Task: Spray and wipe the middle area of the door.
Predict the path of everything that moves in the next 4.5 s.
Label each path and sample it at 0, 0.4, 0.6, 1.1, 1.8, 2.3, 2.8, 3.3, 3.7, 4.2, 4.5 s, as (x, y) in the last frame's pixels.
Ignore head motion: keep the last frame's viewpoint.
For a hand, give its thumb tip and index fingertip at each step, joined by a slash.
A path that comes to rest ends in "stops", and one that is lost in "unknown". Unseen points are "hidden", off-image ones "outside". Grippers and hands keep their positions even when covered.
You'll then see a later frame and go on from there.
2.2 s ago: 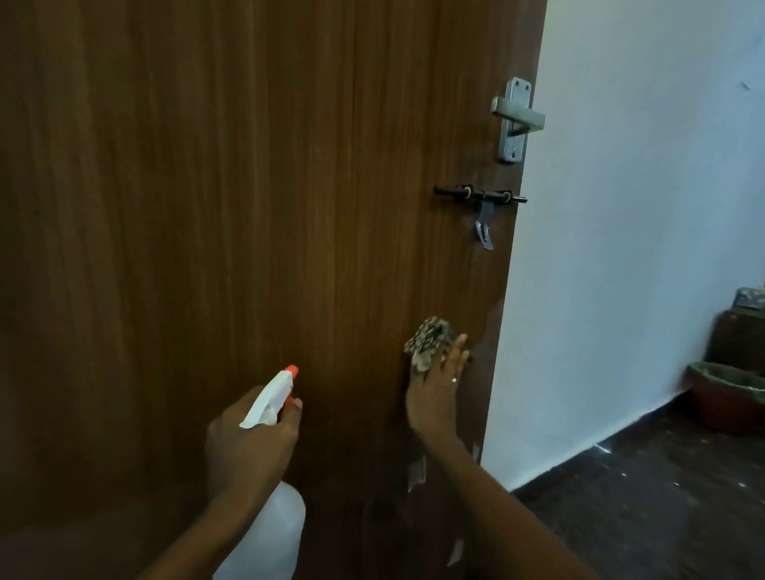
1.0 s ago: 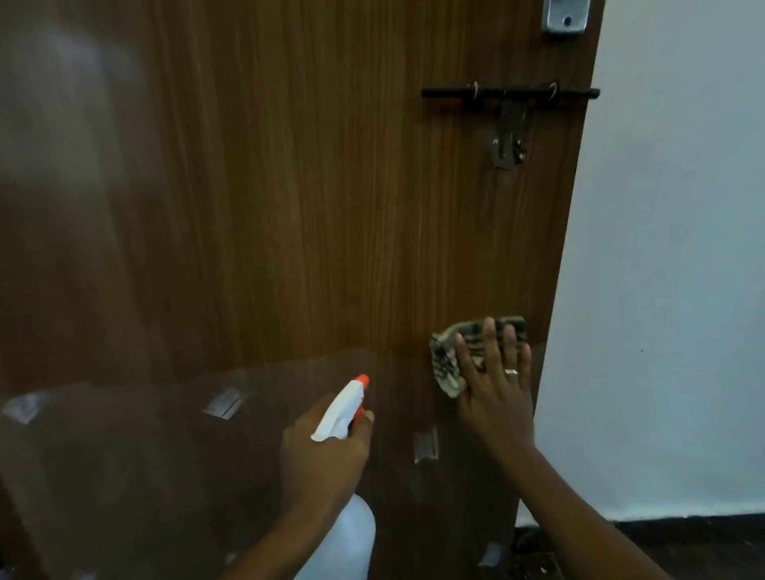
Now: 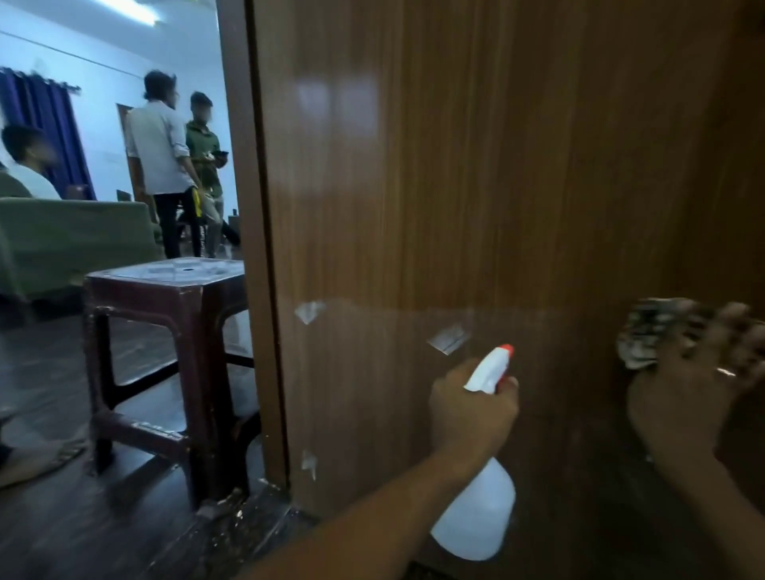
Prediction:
white spray bottle with orange nozzle: (480, 472) (440, 466) (427, 461) (359, 433) (311, 422) (285, 420) (267, 420) (244, 423) (232, 422) (235, 430) (250, 433)
checked cleaning cloth: (672, 332) (679, 344) (577, 326) (526, 318) (463, 351) (403, 341) (355, 345) (302, 347) (274, 308) (301, 353) (348, 413)
left hand: (516, 378)/(504, 353) (473, 378)/(455, 362) (456, 377)/(436, 364) (382, 358)/(370, 347) (327, 350)/(316, 345) (303, 352)/(292, 346) (283, 356)/(275, 349) (259, 353)/(254, 358) (246, 354)/(241, 357) (254, 366)/(250, 368) (268, 365)/(266, 365)
right hand: (642, 375)/(663, 310) (649, 380)/(683, 317) (564, 352)/(575, 299) (512, 344)/(520, 294) (464, 380)/(451, 336) (405, 366)/(389, 328) (357, 368)/(334, 335) (306, 372)/(281, 342) (275, 332)/(255, 301) (298, 365)/(281, 339) (360, 426)/(334, 400)

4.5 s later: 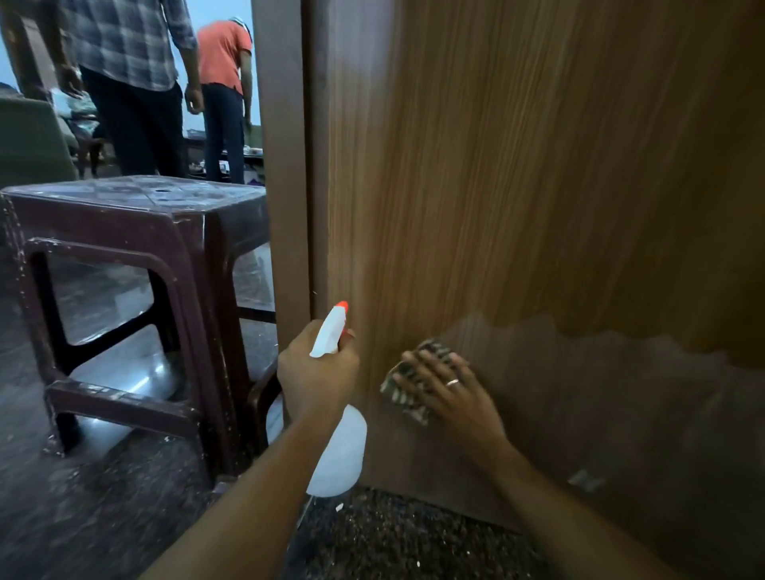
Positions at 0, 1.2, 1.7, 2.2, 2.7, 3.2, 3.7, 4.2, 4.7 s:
white spray bottle with orange nozzle: (339, 421) (390, 424) (446, 439) (534, 462) (610, 509) (663, 569) outside outside outside
checked cleaning cloth: (418, 378) (614, 371) (692, 383) outside outside outside outside outside outside
left hand: (346, 326)/(350, 327) (427, 338)/(404, 321) (484, 355)/(461, 336) (576, 380)/(552, 351) (642, 428)/(618, 399) (686, 484)/(674, 469) (736, 538)/(739, 530) (716, 568)/(737, 562) (648, 543)/(656, 528)
right hand: (432, 392)/(402, 363) (599, 396)/(615, 345) (669, 410)/(715, 357) (733, 417)/outside outside outside outside outside (751, 503)/outside

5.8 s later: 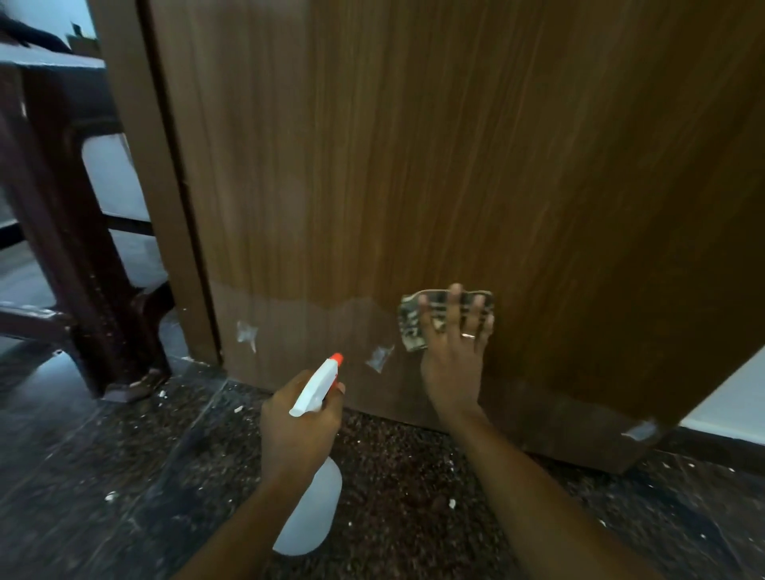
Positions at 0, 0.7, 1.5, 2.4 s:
white spray bottle with orange nozzle: (314, 474) (220, 458) (182, 442) (191, 446)
checked cleaning cloth: (440, 317) (371, 338) (239, 294) (271, 353)
left hand: (340, 382)/(338, 368) (245, 376)/(241, 379) (191, 366)/(186, 352) (196, 373)/(189, 364)
right hand: (434, 344)/(429, 296) (386, 358)/(349, 330) (220, 324)/(216, 278) (280, 370)/(251, 340)

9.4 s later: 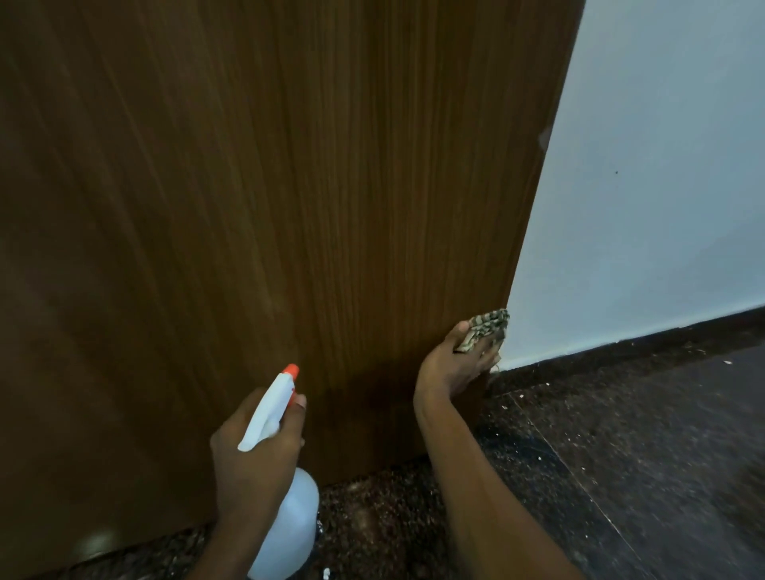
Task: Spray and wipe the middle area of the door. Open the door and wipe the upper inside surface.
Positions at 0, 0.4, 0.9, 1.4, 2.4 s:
white spray bottle with orange nozzle: (285, 488) (253, 270) hidden hidden hidden
checked cleaning cloth: (483, 330) (450, 175) hidden outside hidden
left hand: (305, 397)/(301, 397) (286, 175)/(271, 150) unknown
right hand: (471, 322)/(495, 332) (444, 155)/(461, 174) unknown

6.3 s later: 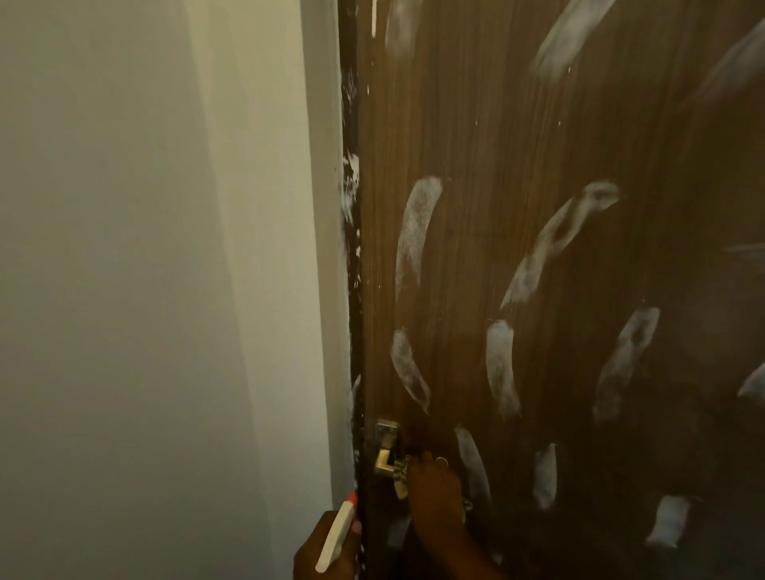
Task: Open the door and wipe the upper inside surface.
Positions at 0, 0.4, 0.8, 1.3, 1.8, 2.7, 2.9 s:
white spray bottle with orange nozzle: (338, 541) (343, 399) (330, 162) outside outside outside outside
checked cleaning cloth: (406, 476) (425, 360) (455, 176) outside outside outside outside
brown wooden door: (562, 311) (574, 70) stops
left hand: (359, 520)/(355, 512) (364, 374)/(362, 353) (344, 9)/(338, 14) outside outside outside outside
right hand: (410, 488)/(409, 465) (404, 457)/(409, 434) unknown

